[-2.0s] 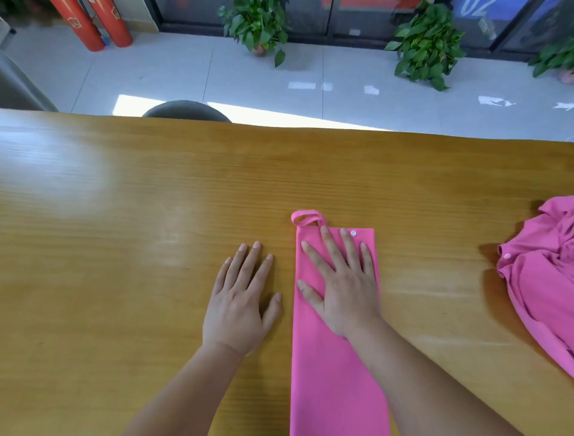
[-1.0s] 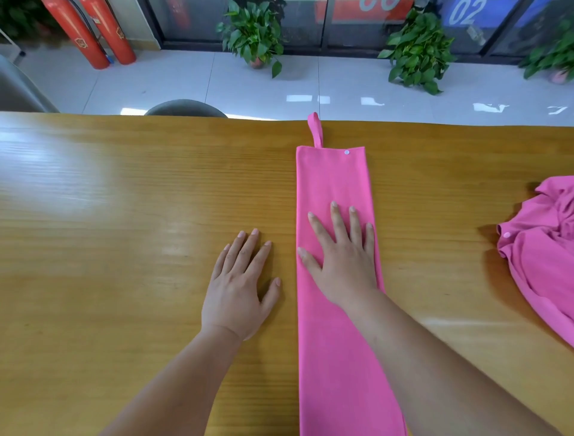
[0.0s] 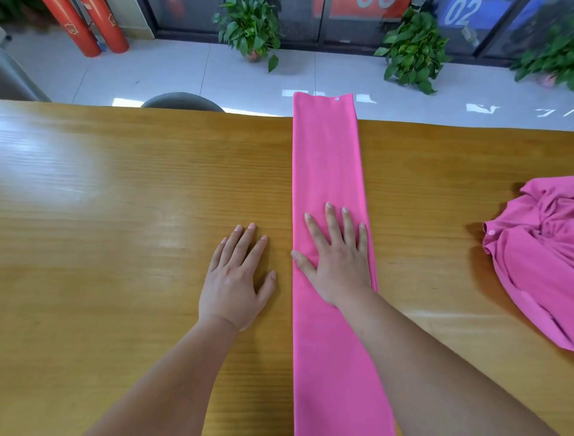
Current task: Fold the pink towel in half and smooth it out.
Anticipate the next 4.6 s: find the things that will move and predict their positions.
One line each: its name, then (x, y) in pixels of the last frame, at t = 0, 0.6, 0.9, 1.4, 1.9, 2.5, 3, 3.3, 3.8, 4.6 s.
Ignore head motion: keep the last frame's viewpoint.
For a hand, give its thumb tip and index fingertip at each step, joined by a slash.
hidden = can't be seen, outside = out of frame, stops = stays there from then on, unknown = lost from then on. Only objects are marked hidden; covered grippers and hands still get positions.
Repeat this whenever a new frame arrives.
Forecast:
pink towel with hanging loop: (334, 265) (335, 246) (335, 248) (335, 250) (341, 258) (346, 275) (348, 283) (349, 282) (354, 280) (351, 284)
left hand: (272, 269)/(260, 234) (271, 268)/(260, 235) (272, 268)/(261, 235) (288, 297)/(281, 263) (330, 406)/(318, 344) outside/(296, 424) outside/(300, 433) outside/(301, 418) (311, 424)/(311, 418) outside/(321, 428)
right hand: (298, 250)/(315, 214) (300, 266)/(319, 228) (305, 336)/(327, 289) (312, 362)/(330, 316) (345, 389)/(359, 337) outside/(386, 413) (384, 434)/(382, 425) (382, 417)/(379, 407) (395, 435)/(394, 411) (405, 426)/(395, 411)

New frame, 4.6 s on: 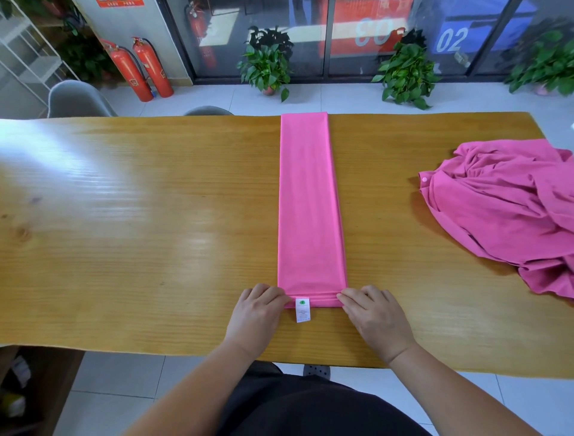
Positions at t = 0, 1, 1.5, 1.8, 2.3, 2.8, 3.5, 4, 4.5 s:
left hand: (278, 309)/(288, 301) (284, 283)/(282, 280) (282, 300)/(285, 279) (279, 284)/(279, 273) (282, 274)/(278, 271) (281, 298)/(285, 276) (281, 276)/(272, 271) (285, 293)/(286, 272) (282, 276)/(274, 262)
right hand: (352, 307)/(343, 294) (340, 282)/(342, 276) (344, 297)/(340, 280) (343, 283)/(339, 274) (340, 273)/(346, 271) (344, 295)/(341, 275) (344, 275)/(341, 266) (351, 286)/(344, 269) (344, 276)/(342, 262)

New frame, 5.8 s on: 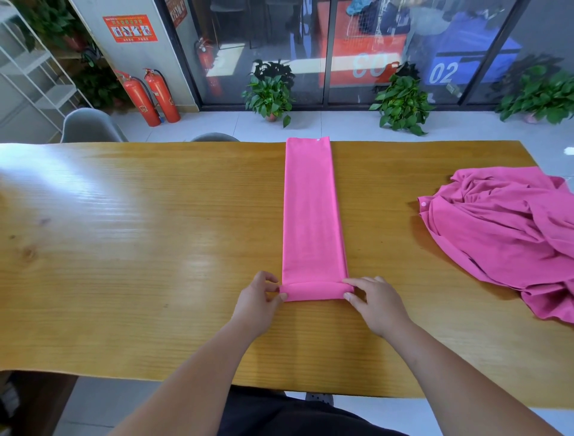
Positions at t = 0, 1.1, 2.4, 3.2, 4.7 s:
pink towel with hanging loop: (312, 220) (311, 218) (314, 229) (307, 233) (309, 239)
left hand: (285, 294)/(277, 282) (280, 287)/(284, 270) (283, 288)/(281, 274) (287, 294)/(286, 275) (285, 284)/(283, 264)
right hand: (345, 293)/(342, 279) (344, 290)/(341, 274) (342, 295)/(340, 276) (342, 297)/(343, 274) (343, 278)/(339, 270)

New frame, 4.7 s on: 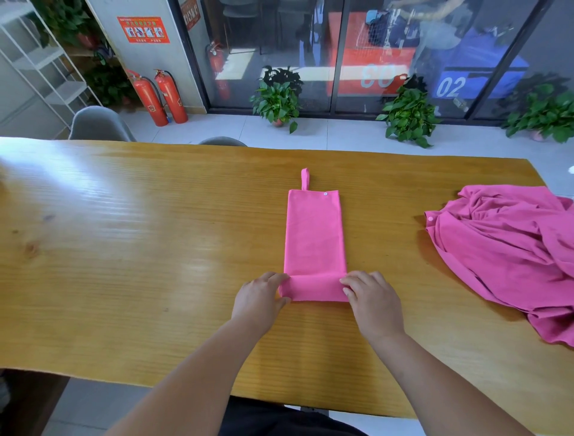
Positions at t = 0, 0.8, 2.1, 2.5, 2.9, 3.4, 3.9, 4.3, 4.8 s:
pink towel with hanging loop: (315, 249) (316, 269) (319, 275) (321, 287) (321, 286) (322, 290) (320, 290) (318, 295) (317, 278)
left hand: (288, 294)/(287, 273) (285, 286)/(282, 285) (290, 309)/(288, 287) (289, 298)/(290, 284) (294, 305)/(291, 285) (295, 295)/(295, 279) (298, 298)/(295, 277) (294, 286)/(285, 273) (295, 282)/(273, 281)
right hand: (347, 290)/(344, 282) (342, 298)/(345, 288) (339, 318)/(346, 293) (345, 302)/(345, 290) (343, 309)/(347, 295) (344, 296)/(347, 289) (344, 304)/(344, 285) (345, 297)/(342, 290) (333, 283)/(333, 264)

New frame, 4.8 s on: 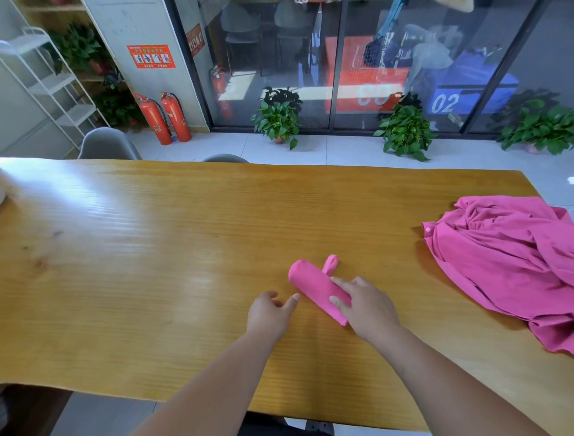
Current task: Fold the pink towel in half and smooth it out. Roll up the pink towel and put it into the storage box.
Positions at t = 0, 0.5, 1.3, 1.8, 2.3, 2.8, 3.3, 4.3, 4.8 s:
pink towel with hanging loop: (318, 289) (295, 309) (299, 317) (282, 295) (239, 278) (138, 318) (67, 376) outside outside
left hand: (297, 293)/(275, 292) (302, 299)/(284, 293) (309, 310)/(287, 294) (292, 291)/(273, 275) (233, 300)/(238, 257) (159, 329)/(149, 279) (90, 367)/(83, 323) outside outside
right hand: (333, 294)/(333, 275) (309, 332)/(307, 310) (332, 291)/(324, 280) (339, 256)/(320, 244) (270, 241)/(243, 230) (169, 277)/(146, 268) (43, 323)/(26, 323) outside outside

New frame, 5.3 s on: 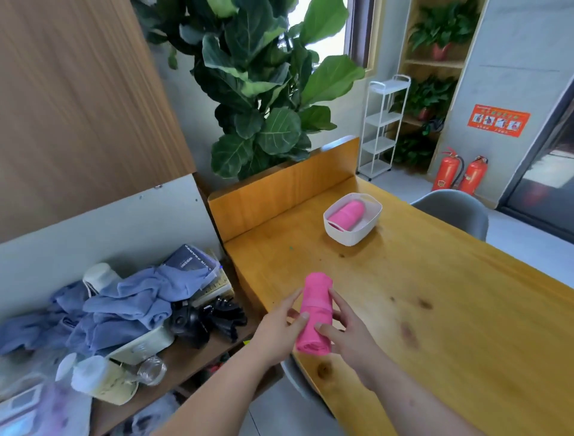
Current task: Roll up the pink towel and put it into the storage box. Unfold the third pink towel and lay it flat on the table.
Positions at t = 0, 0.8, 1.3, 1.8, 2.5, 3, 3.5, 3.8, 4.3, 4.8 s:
pink towel with hanging loop: (316, 313) (349, 222) (357, 209) (357, 217) (354, 223) (360, 221) (360, 221) (360, 221) (360, 221) hidden
left hand: (310, 310)/(305, 283) (345, 220)/(346, 204) (348, 206)/(354, 193) (346, 214)/(355, 206) (343, 220)/(357, 207) (362, 220)/(370, 206) (409, 281)/(421, 262) (464, 364)/(475, 337) outside unknown
right hand: (316, 326)/(330, 287) (342, 221)/(365, 209) (352, 205)/(368, 203) (351, 221)/(362, 208) (350, 229)/(361, 214) (361, 224)/(377, 215) (418, 286)/(442, 280) (477, 371)/(510, 367) outside unknown

